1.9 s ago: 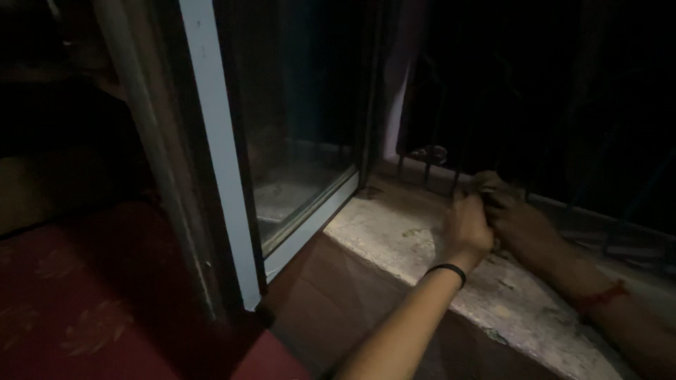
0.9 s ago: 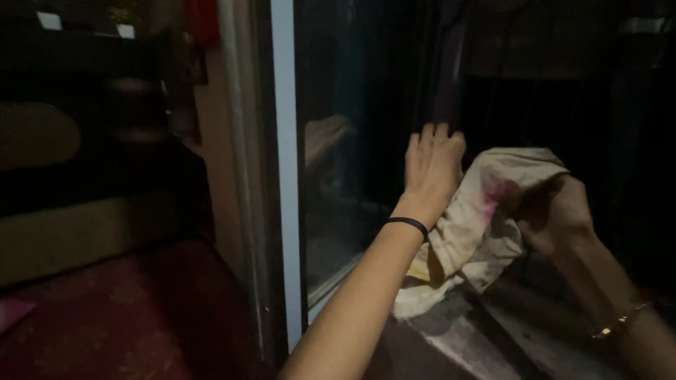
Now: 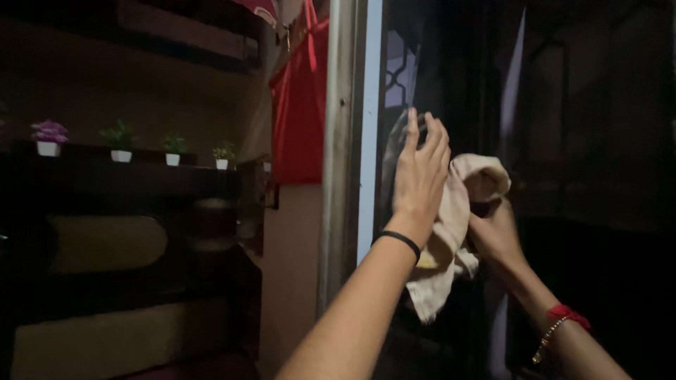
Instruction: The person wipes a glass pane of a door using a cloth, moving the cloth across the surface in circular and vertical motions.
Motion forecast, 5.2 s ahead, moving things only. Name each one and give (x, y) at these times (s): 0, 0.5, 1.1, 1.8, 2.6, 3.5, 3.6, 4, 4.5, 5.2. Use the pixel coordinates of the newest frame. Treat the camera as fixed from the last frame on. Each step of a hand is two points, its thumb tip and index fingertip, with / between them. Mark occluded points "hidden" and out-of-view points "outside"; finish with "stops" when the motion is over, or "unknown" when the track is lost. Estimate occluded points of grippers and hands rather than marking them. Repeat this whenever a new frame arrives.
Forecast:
beige cloth: (452, 222) (422, 165) (387, 97) (514, 42) (465, 39) (396, 47) (396, 49) (418, 77) (415, 87) (408, 83)
left hand: (432, 177)/(442, 130) (397, 129)/(406, 60) (378, 42)/outside outside (421, 39)/(389, 20) (403, 96)/(382, 80) (404, 97)/(385, 80) (416, 113)/(395, 98) (397, 122)/(360, 88) (378, 112)/(339, 48)
right hand: (456, 202)/(456, 196) (439, 128)/(413, 121) (389, 45)/(377, 61) outside (402, 7)/(450, 18) (368, 40)/(386, 47) (367, 45)/(384, 50) (381, 49)/(410, 53) (364, 60)/(413, 49) (382, 34)/(403, 53)

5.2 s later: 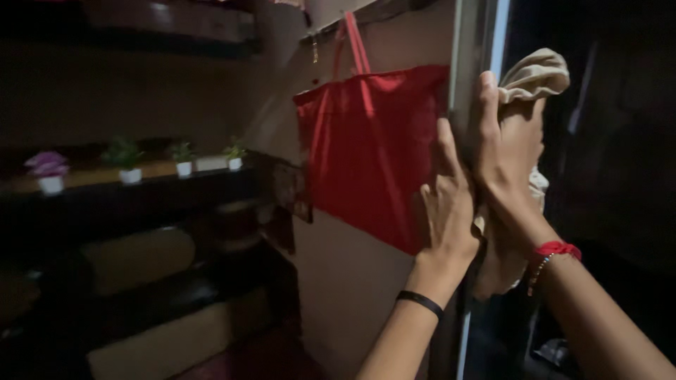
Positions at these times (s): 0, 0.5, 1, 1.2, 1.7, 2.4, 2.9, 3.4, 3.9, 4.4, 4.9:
beige cloth: (520, 148) (576, 92) (583, 24) (575, 18) outside outside outside outside (536, 45) (527, 55) (538, 59)
left hand: (482, 191)/(438, 113) (551, 100)/outside (550, 33)/outside (580, 8)/outside (566, 5)/outside outside (563, 9)/outside (579, 1)/outside (573, 1)/outside (566, 7)/outside (571, 10)/outside
right hand: (492, 79)/(504, 92) (582, 55)/(568, 47) (551, 35)/outside (563, 19)/outside (533, 23)/outside (522, 8)/outside outside (529, 20)/outside (528, 19)/(521, 10) (523, 26)/(508, 20) (535, 1)/outside

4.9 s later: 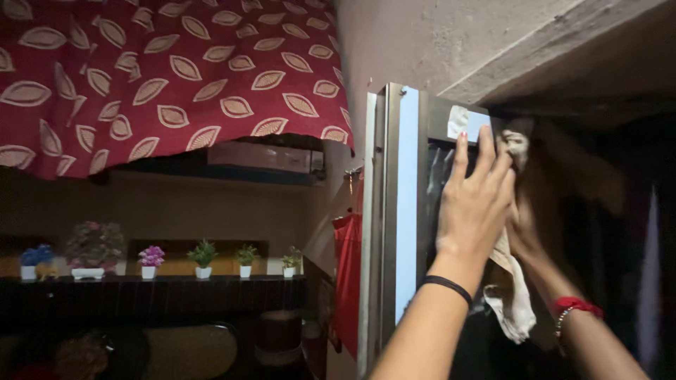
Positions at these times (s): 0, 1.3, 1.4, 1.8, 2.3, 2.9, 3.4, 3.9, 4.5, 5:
beige cloth: (518, 216) (553, 228) (566, 225) (579, 211) (565, 224) (557, 230) (553, 254) (557, 256) (530, 245) (507, 223)
left hand: (502, 189)/(503, 153) (505, 206)/(495, 189) (513, 207)/(496, 187) (536, 211)/(557, 155) (536, 219)/(561, 174) (540, 215)/(560, 168) (539, 221)/(553, 171) (528, 238)/(545, 194) (517, 205)/(509, 177) (473, 183)/(477, 122)
right hand: (499, 170)/(491, 159) (521, 158)/(515, 147) (519, 162)/(513, 150) (544, 185)/(538, 171) (553, 193)/(547, 178) (543, 186)/(539, 176) (537, 228)/(534, 212) (526, 236)/(524, 219) (494, 224)/(492, 208) (473, 213)/(480, 184)

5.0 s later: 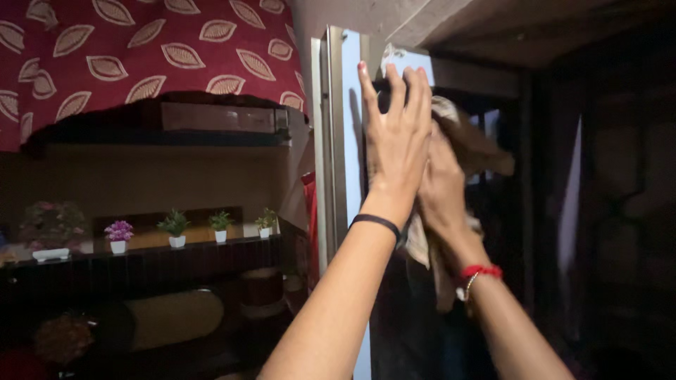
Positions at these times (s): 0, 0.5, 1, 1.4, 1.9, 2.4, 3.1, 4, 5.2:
beige cloth: (452, 164) (429, 156) (388, 115) (362, 110) (367, 139) (356, 188) (365, 150) (411, 211) (423, 200)
left hand: (419, 128)/(418, 67) (384, 115)/(387, 51) (350, 103)/(311, 49) (324, 116)/(288, 72) (293, 108)/(289, 93) (308, 118)/(304, 95) (298, 123)/(327, 113) (358, 180)/(327, 130) (392, 179)/(384, 132)
right hand: (422, 157)/(429, 130) (392, 146)/(404, 109) (355, 98)/(351, 67) (325, 89)/(319, 56) (323, 123)/(326, 93) (310, 189)/(323, 137) (312, 147)/(323, 103) (387, 204)/(387, 183) (399, 187)/(410, 155)

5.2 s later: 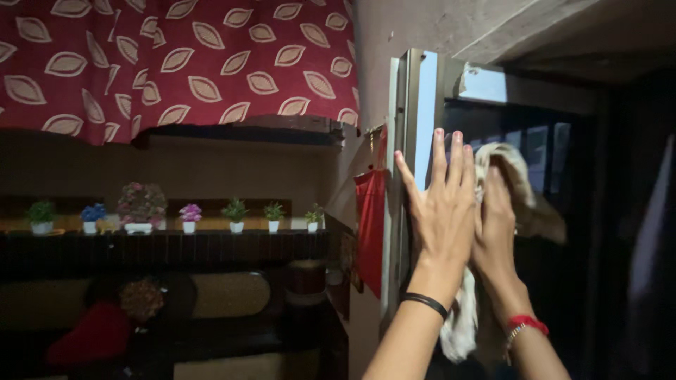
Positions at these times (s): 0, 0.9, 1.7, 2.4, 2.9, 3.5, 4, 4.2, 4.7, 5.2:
beige cloth: (499, 211) (518, 217) (532, 228) (540, 230) (524, 201) (484, 191) (479, 210) (482, 220) (485, 201) (476, 200)
left hand: (471, 189)/(468, 143) (488, 183)/(482, 145) (499, 197)/(503, 148) (506, 190)/(517, 141) (487, 164)/(505, 116) (449, 181)/(425, 133) (451, 177)/(424, 131) (455, 176)/(425, 130) (449, 178)/(416, 136) (431, 179)/(385, 147)
right hand: (473, 196)/(487, 167) (481, 200)/(506, 169) (532, 195)/(528, 181) (526, 190)/(529, 170) (474, 185)/(494, 146) (455, 190)/(464, 155) (454, 211)/(464, 175) (452, 222)/(465, 186) (471, 181)/(486, 150) (451, 186)/(459, 159)

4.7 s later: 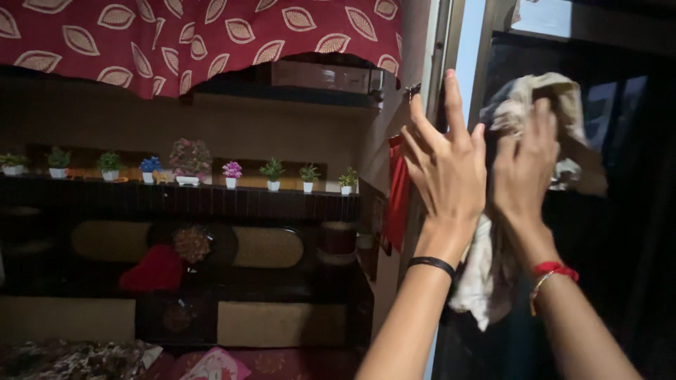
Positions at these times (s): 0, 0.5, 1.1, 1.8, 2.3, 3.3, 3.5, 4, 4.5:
beige cloth: (523, 158) (512, 156) (499, 204) (475, 184) (482, 110) (470, 146) (461, 164) (449, 149) (453, 112)
left hand: (482, 128)/(447, 77) (461, 128)/(413, 91) (453, 139)/(411, 101) (420, 134)/(418, 116) (418, 142)/(416, 128) (435, 141)/(425, 105) (457, 142)/(432, 111) (431, 133)/(421, 127) (489, 122)/(481, 61)
right hand: (508, 135)/(529, 101) (485, 140)/(497, 111) (455, 205)/(474, 168) (431, 198)/(449, 148) (439, 95)/(452, 53) (448, 139)/(439, 107) (481, 128)/(454, 107) (521, 83)/(518, 80) (516, 59)/(534, 3)

